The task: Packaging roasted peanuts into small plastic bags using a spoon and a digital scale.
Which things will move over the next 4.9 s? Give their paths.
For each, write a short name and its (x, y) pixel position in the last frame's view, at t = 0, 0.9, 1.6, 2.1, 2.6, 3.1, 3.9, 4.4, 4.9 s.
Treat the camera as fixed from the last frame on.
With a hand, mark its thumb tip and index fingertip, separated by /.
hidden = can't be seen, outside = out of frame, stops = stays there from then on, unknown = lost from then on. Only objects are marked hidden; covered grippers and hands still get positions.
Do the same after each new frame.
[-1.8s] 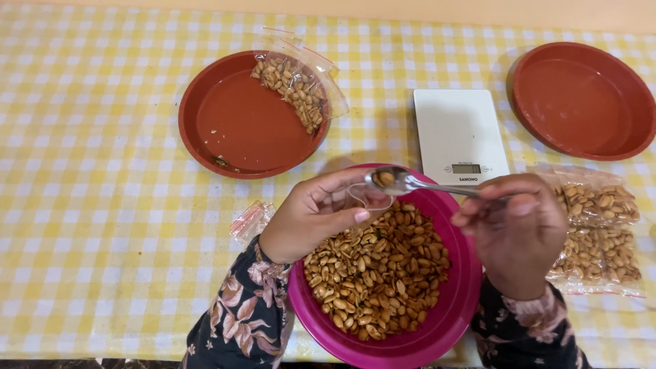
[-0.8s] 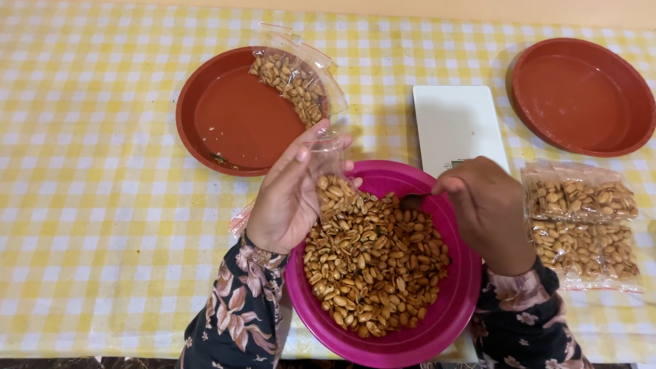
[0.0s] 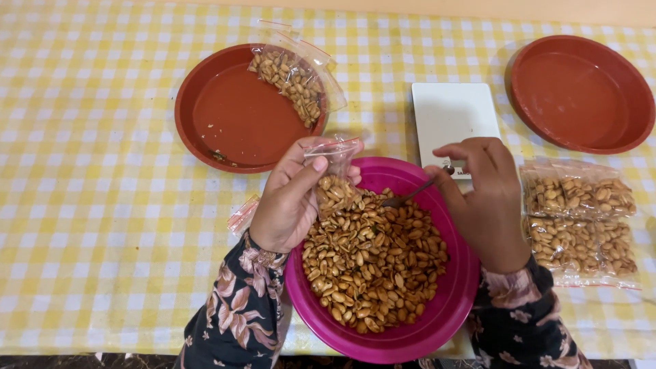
metal spoon: (415, 191) (450, 171) stops
small clear zip bag of peanuts: (334, 177) (333, 176) (332, 176) (331, 177) (335, 177) (353, 185) (365, 200) (369, 196) (372, 198)
left hand: (325, 161)/(336, 148) (321, 161)/(333, 146) (322, 160)/(333, 147) (323, 161)/(332, 148) (322, 162)/(335, 146) (343, 175)/(369, 162) (358, 192)/(385, 179) (371, 198)/(376, 189) (372, 191)/(373, 182)
right hand: (428, 169)/(440, 154) (389, 193)/(388, 208) (377, 195)/(388, 207) (385, 219)/(380, 219) (395, 272)/(404, 272) (373, 196)/(368, 176) (373, 207)/(364, 179) (376, 199)/(373, 195) (382, 190)/(377, 184)

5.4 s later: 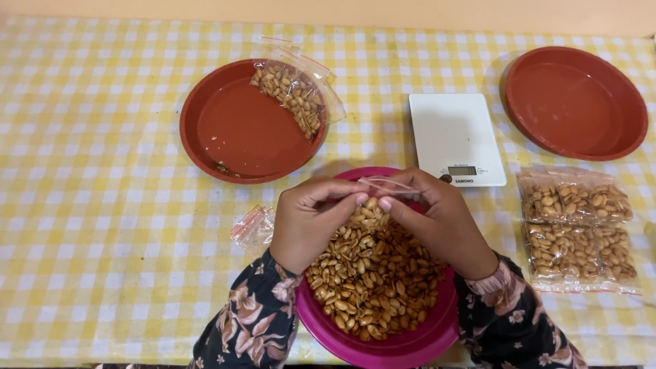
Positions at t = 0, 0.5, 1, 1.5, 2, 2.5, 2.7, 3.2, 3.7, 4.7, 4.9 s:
small clear zip bag of peanuts: (375, 205) (375, 217) (377, 209) (380, 213) (378, 218) (376, 217) (374, 216) (373, 216) (371, 218) (373, 208) (373, 210)
left hand: (363, 195)/(367, 184) (378, 213)/(377, 196) (363, 200)/(367, 191) (368, 204)/(374, 198) (375, 202)/(373, 200) (369, 201)/(377, 195) (372, 199)/(379, 192) (372, 199)/(376, 194) (373, 200)/(382, 202) (368, 198)/(367, 193) (372, 202)/(370, 194)
right hand: (383, 200)/(379, 192) (378, 207)/(371, 202) (385, 195)/(384, 191) (381, 201)/(381, 190) (381, 205)/(375, 195) (383, 205)/(379, 189) (381, 203)/(379, 194) (377, 208)/(377, 196) (385, 198)/(381, 194) (396, 188)/(389, 184) (397, 189)/(390, 188)

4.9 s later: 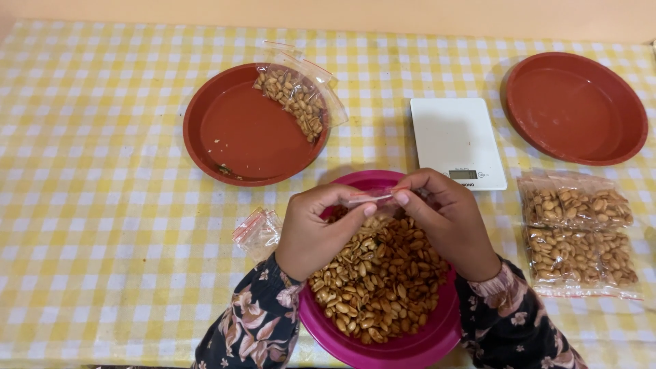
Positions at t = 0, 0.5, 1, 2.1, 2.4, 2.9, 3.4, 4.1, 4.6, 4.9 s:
small clear zip bag of peanuts: (376, 213) (373, 223) (381, 222) (386, 215) (379, 212) (373, 197) (386, 189) (377, 196) (373, 198) (370, 201)
left hand: (375, 205)/(373, 197) (379, 217)/(376, 212) (373, 217)/(369, 216) (369, 215)/(366, 212) (362, 208)/(363, 207) (348, 185)/(344, 164) (368, 209)/(363, 195) (375, 206)/(364, 186) (365, 201)/(357, 185) (371, 202)/(371, 187)
right hand: (399, 193)/(392, 192) (388, 207)/(384, 207) (404, 194)/(397, 198) (418, 184)/(407, 192) (416, 185)/(406, 194) (375, 225)/(369, 202) (386, 209)/(386, 189) (396, 199)/(402, 199) (392, 209)/(401, 198) (384, 214)/(392, 192)

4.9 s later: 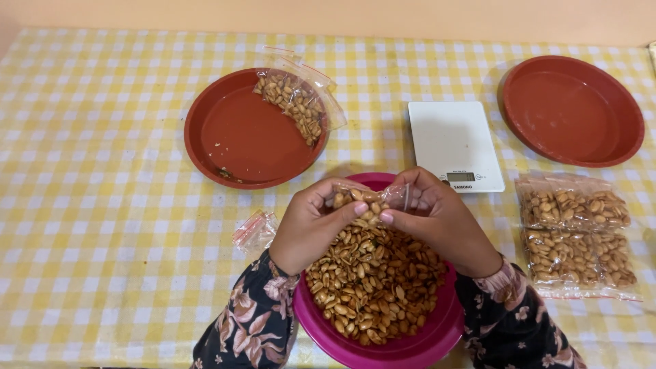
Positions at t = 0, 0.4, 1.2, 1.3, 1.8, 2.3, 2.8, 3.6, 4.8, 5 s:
left hand: (368, 203)/(368, 189) (364, 199)/(364, 193) (371, 215)/(368, 187) (372, 214)/(368, 188) (370, 210)/(367, 191) (369, 207)/(369, 189) (375, 217)/(367, 186) (361, 200)/(370, 193) (370, 211)/(361, 189) (375, 221)/(361, 191)
right hand: (381, 215)/(389, 193) (390, 195)/(391, 198) (395, 189)/(398, 195) (393, 190)/(397, 193) (380, 219)/(386, 190) (388, 207)/(389, 187) (386, 208)/(390, 178) (388, 191)/(386, 170) (388, 201)/(387, 191) (391, 196)/(387, 191)

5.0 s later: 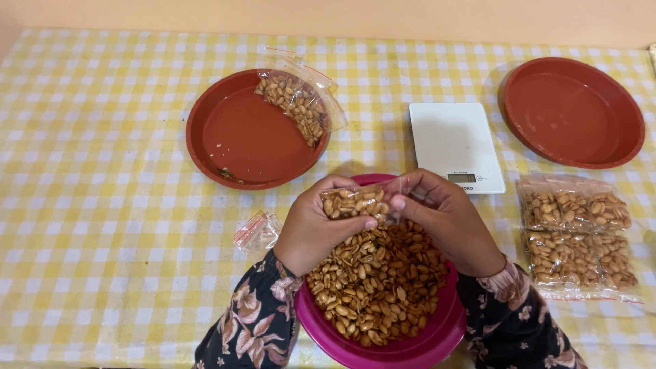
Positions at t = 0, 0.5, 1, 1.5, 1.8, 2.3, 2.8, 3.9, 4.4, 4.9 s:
small clear zip bag of peanuts: (363, 203) (372, 197) (373, 210) (384, 208) (378, 197) (378, 204) (382, 215) (377, 191) (381, 199) (443, 155)
left hand: (377, 222)/(362, 192) (348, 182)/(369, 183) (351, 189)/(364, 187) (379, 231)/(380, 201) (373, 215)/(374, 195) (371, 211)/(374, 203) (371, 208)/(381, 204) (371, 210)/(368, 186) (370, 207)/(371, 188) (354, 191)/(356, 168)
right hand: (392, 197)/(388, 192) (408, 183)/(402, 187) (412, 176)/(408, 196) (421, 170)/(413, 185) (387, 204)/(391, 185) (391, 193)/(387, 194) (410, 178)/(406, 195) (416, 176)/(408, 188) (392, 191)/(394, 184) (477, 138)/(471, 142)

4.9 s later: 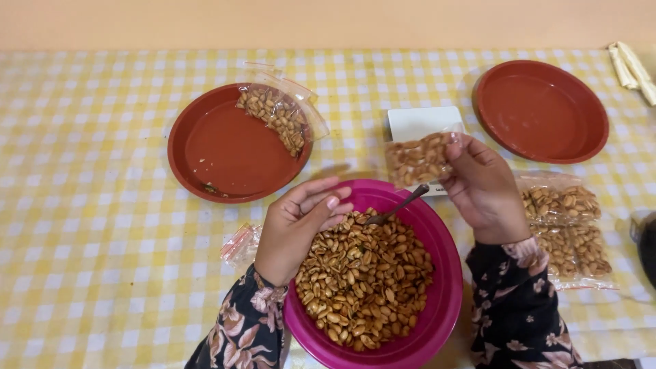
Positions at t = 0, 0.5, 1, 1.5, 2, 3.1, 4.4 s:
small clear zip bag of peanuts: (422, 159) (494, 140) (645, 263) (574, 252) (575, 253) (581, 253) (581, 253)
left hand: (336, 198)/(338, 176) (335, 202)/(341, 181) (331, 203)/(338, 185) (329, 202)/(337, 187) (329, 203)/(338, 187) (330, 202)/(340, 188) (316, 193)/(312, 174)
right hand: (452, 141)/(447, 144) (513, 135)/(517, 142) outside (590, 254)/(592, 245) (576, 275)/(568, 261) (541, 265)/(551, 230) (411, 144)/(371, 151)

